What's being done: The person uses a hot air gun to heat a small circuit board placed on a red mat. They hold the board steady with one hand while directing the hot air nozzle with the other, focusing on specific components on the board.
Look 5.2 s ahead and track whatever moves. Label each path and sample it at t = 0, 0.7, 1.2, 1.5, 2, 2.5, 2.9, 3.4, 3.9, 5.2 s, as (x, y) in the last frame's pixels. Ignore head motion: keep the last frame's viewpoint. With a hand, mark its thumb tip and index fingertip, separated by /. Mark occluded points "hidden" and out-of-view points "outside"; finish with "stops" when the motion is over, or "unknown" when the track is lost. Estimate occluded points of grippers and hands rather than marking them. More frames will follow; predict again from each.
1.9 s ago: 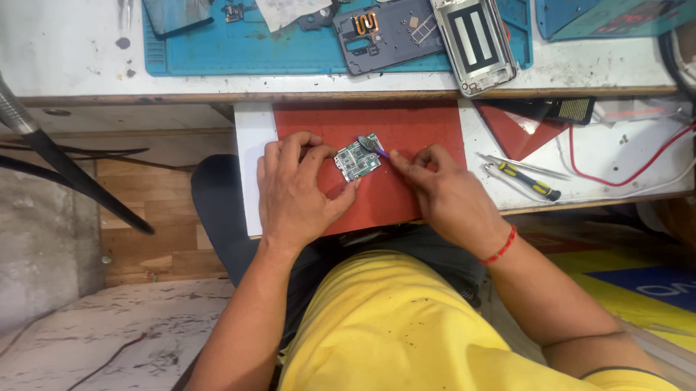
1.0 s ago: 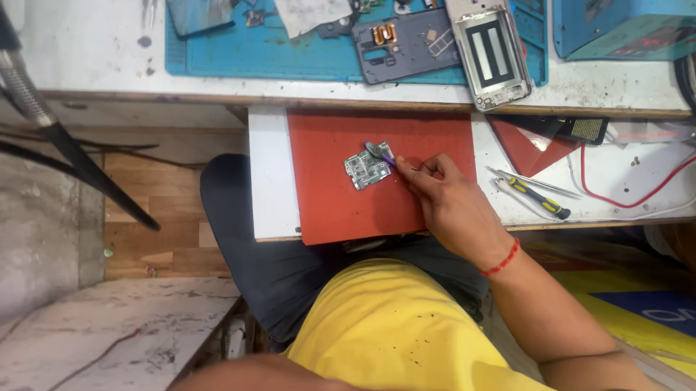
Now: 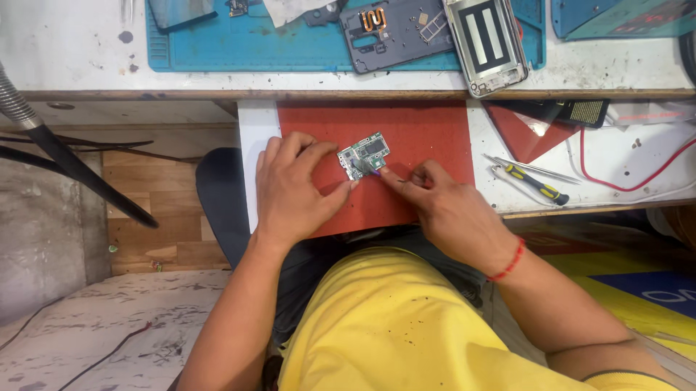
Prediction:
purple and teal toothbrush: (374, 169) (365, 172) (374, 158) (374, 146) (384, 139) (363, 171) (386, 141) (378, 157) (386, 171) (364, 161)
right hand: (423, 200)/(382, 168) (413, 206)/(375, 174) (416, 189)/(382, 157) (410, 174)/(381, 140) (424, 173)/(393, 136) (418, 208)/(376, 175) (429, 172)/(395, 138) (422, 190)/(387, 154) (431, 207)/(397, 171) (415, 195)/(380, 162)

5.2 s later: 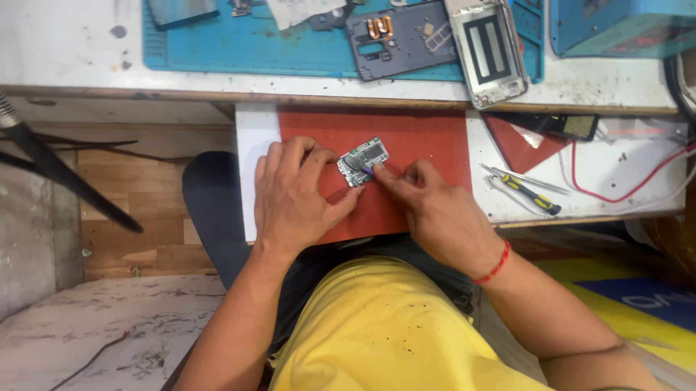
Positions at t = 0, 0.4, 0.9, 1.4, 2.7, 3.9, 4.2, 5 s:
small green circuit board: (362, 161) (366, 159) (364, 164) (400, 195) (400, 195) (352, 163) stops
purple and teal toothbrush: (367, 169) (379, 170) (382, 177) (480, 191) (457, 169) stops
black hot air gun with hose: (5, 113) (5, 113) (5, 113) (5, 113) (262, 261) (253, 210) (238, 204) (247, 212)
left hand: (356, 192)/(334, 160) (360, 189)/(338, 160) (362, 191)/(340, 161) (203, 108)/(153, 95) (337, 246)/(315, 198) (302, 185)/(303, 170) (276, 171)/(281, 163) (299, 184)/(299, 170)
right hand: (412, 205)/(380, 171) (421, 205)/(388, 171) (419, 208)/(389, 174) (496, 221)/(495, 202) (327, 238)/(325, 200) (374, 173)/(369, 146) stops

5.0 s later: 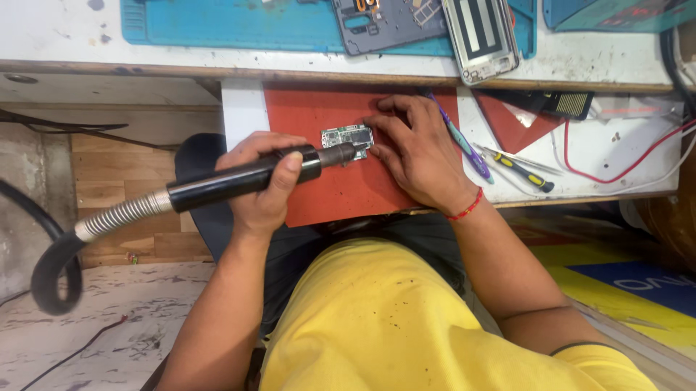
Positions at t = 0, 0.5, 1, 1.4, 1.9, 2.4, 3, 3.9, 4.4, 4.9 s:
black hot air gun with hose: (246, 179) (236, 176) (230, 177) (237, 182) (230, 172) (246, 175) (240, 167) (245, 171) (257, 173) (249, 173)
left hand: (298, 156)/(297, 143) (285, 146)/(287, 138) (275, 140)/(274, 133) (292, 149)/(290, 139) (273, 135)/(275, 129) (302, 150)/(299, 134) (288, 135)/(285, 126) (299, 147)/(291, 129) (317, 158)/(308, 139) (307, 151)/(294, 134)

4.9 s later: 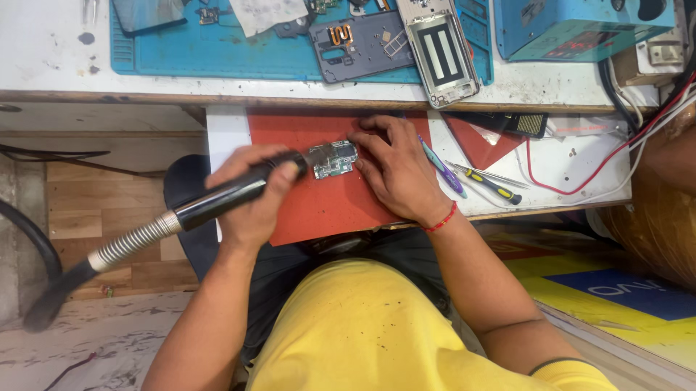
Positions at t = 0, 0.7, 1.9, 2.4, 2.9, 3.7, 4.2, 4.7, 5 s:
left hand: (294, 169)/(282, 153) (286, 160)/(276, 150) (304, 173)/(296, 159) (291, 165)/(284, 155) (301, 171)/(291, 159) (278, 153)/(269, 145) (302, 169)/(295, 156) (294, 163)/(281, 150) (297, 168)/(284, 155)
right hand: (359, 164)/(353, 137) (360, 162)/(351, 135) (376, 180)/(373, 161) (455, 209)/(451, 202) (452, 209)/(451, 191) (360, 161)/(352, 132) stops

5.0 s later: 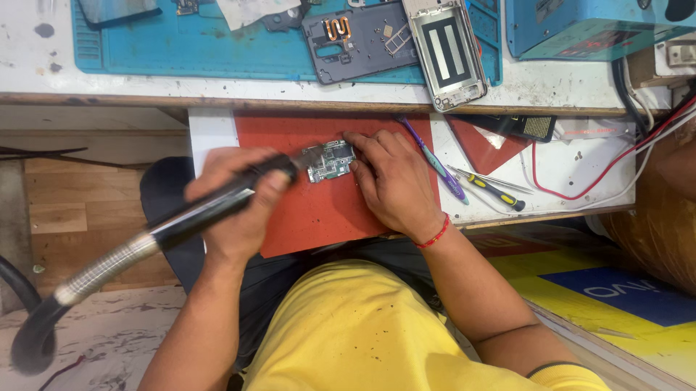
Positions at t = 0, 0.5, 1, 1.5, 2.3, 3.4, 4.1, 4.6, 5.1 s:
black hot air gun with hose: (223, 203) (233, 207) (232, 206) (218, 198) (230, 206) (211, 196) (214, 195) (218, 206) (225, 205)
left hand: (283, 179)/(270, 162) (297, 188)/(280, 167) (298, 185)/(282, 165) (276, 167)/(264, 155) (294, 188)/(281, 170) (264, 166)/(252, 152) (266, 165)/(253, 151) (289, 185)/(278, 175) (288, 183)/(273, 166)

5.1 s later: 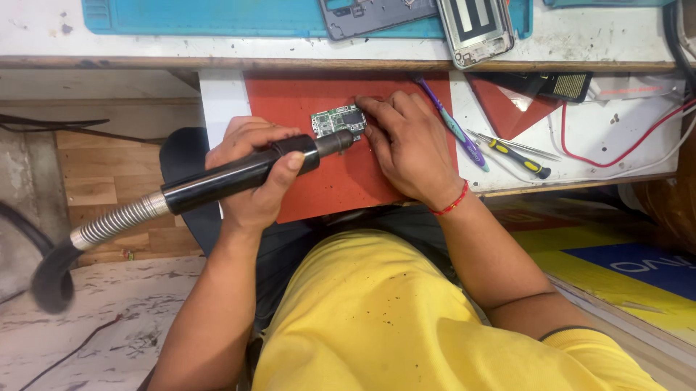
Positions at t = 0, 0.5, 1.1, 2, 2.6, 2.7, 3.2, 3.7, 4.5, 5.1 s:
black hot air gun with hose: (241, 176) (223, 170) (241, 179) (243, 179) (240, 175) (235, 170) (224, 169) (222, 169) (232, 179) (222, 168)
left hand: (303, 154)/(288, 137) (274, 132)/(260, 121) (304, 156)/(292, 139) (307, 156)/(292, 139) (304, 154)/(294, 136) (291, 141)/(277, 129) (278, 136)/(265, 125) (272, 131)/(261, 123) (293, 152)/(282, 141) (273, 134)/(262, 125)

